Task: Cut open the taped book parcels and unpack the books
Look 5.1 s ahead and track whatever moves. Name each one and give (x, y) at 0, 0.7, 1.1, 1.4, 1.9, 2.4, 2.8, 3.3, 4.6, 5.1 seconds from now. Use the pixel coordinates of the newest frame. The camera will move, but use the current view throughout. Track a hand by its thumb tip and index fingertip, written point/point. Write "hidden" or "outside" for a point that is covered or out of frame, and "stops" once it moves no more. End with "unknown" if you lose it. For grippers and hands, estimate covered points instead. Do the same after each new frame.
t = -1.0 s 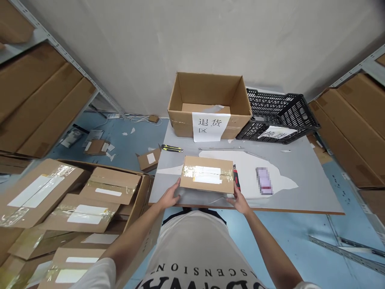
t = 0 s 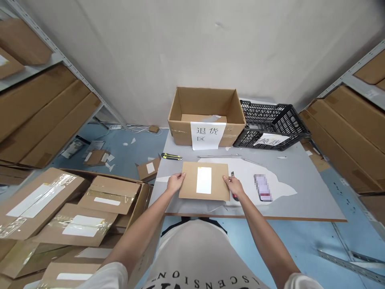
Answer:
left hand: (186, 174)/(187, 174) (184, 178)/(184, 175) (184, 198)/(185, 187) (185, 196)/(186, 186) (182, 184)/(184, 180) (184, 179)/(184, 177) (183, 183)/(182, 176) (181, 194)/(179, 184) (186, 179)/(187, 177) (183, 184)/(184, 178)

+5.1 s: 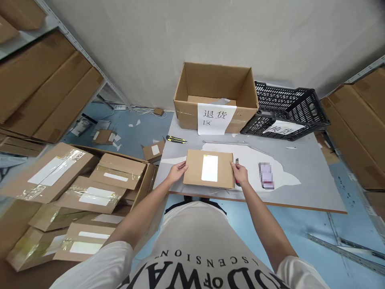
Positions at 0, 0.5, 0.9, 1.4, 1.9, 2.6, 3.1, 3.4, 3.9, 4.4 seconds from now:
small taped cardboard parcel with white labels: (209, 169) (209, 168) (209, 168) (211, 168) (210, 163) stops
red and black utility knife: (238, 169) (238, 169) (238, 169) (238, 169) (238, 169) (238, 169) (242, 166) (241, 164) (211, 137) (175, 150)
left hand: (188, 167)/(188, 161) (187, 186)/(188, 174) (188, 184)/(188, 174) (187, 169)/(189, 166) (190, 154)/(189, 159) (193, 158)/(191, 154) (195, 163)/(190, 152) (202, 176)/(202, 165) (201, 179)/(202, 164) (201, 183)/(201, 165)

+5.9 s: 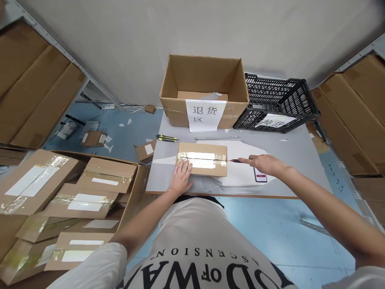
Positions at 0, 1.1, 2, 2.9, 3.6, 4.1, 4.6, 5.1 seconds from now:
red and black utility knife: (242, 161) (237, 168) (239, 179) (241, 174) (225, 158) (228, 144) (232, 172) (225, 181)
left hand: (193, 183)/(192, 164) (196, 176)/(187, 152) (198, 176)/(188, 152) (196, 175)/(188, 153) (197, 173)/(183, 158) (178, 168)/(177, 161) (187, 131)/(190, 137) (195, 124)/(200, 134)
right hand: (260, 164)/(240, 159) (241, 174)/(241, 164) (244, 183)/(241, 173) (245, 182)/(248, 171) (224, 165)/(226, 154) (229, 147)/(228, 147) (232, 177)/(231, 171) (226, 188)/(225, 181)

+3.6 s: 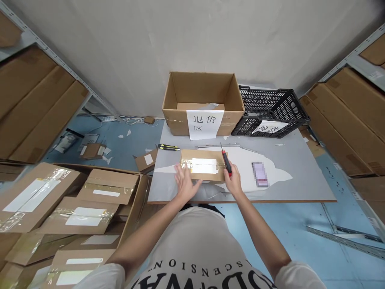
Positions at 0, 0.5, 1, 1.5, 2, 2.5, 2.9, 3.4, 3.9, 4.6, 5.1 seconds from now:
red and black utility knife: (227, 162) (228, 149) (234, 176) (228, 186) (234, 183) (218, 136) (212, 138) (230, 144) (231, 168) (239, 169) (238, 172)
left hand: (201, 179)/(186, 165) (181, 174)/(180, 168) (189, 139)/(192, 144) (196, 132)/(201, 141) (191, 132)/(196, 139) (176, 173)/(191, 186) (176, 170)/(194, 181) (171, 144)/(181, 159) (187, 134)/(188, 147) (192, 169)/(183, 148) (196, 179)/(183, 154)
right hand: (226, 169)/(227, 159) (229, 152)/(228, 152) (235, 181)/(233, 176) (229, 192)/(227, 185) (237, 186)/(235, 180) (221, 139)/(219, 139) (214, 139)/(213, 140) (229, 145)/(228, 146) (232, 169)/(230, 170) (241, 174)/(240, 170) (241, 177)/(239, 173)

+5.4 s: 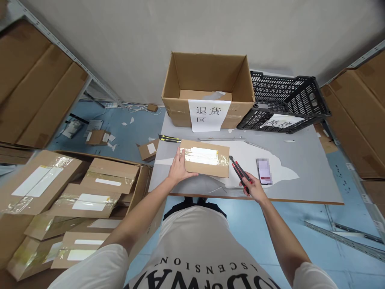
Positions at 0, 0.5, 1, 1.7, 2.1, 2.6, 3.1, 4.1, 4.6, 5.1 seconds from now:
red and black utility knife: (241, 173) (241, 173) (242, 178) (239, 191) (242, 190) (236, 164) (231, 163) (226, 171) stops
right hand: (243, 178)/(241, 171) (246, 181)/(243, 173) (246, 186)/(243, 178) (243, 198)/(241, 189) (249, 197)/(247, 188) (237, 174)/(242, 167) (232, 174)/(236, 166) (215, 161)/(213, 147) (218, 153)/(214, 149) (215, 149)/(215, 148)

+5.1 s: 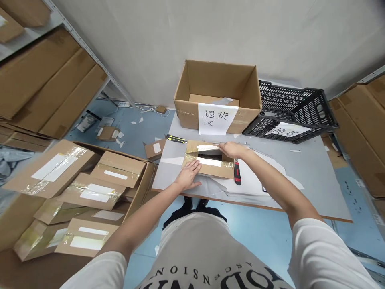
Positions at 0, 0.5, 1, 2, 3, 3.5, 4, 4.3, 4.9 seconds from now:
left hand: (201, 184)/(202, 164) (200, 185)/(202, 165) (201, 182)/(202, 166) (187, 172)/(189, 146) (184, 167)/(192, 145) (188, 161)/(197, 149) (204, 168)/(203, 165) (197, 174)/(188, 156) (195, 178)/(183, 151)
right hand: (220, 151)/(220, 150) (197, 150)/(195, 146) (198, 144)/(199, 146) (221, 149)/(222, 136) (213, 180)/(207, 175) (215, 175)/(210, 172) (211, 165)/(210, 164) (222, 170)/(234, 154) (226, 176)/(238, 155)

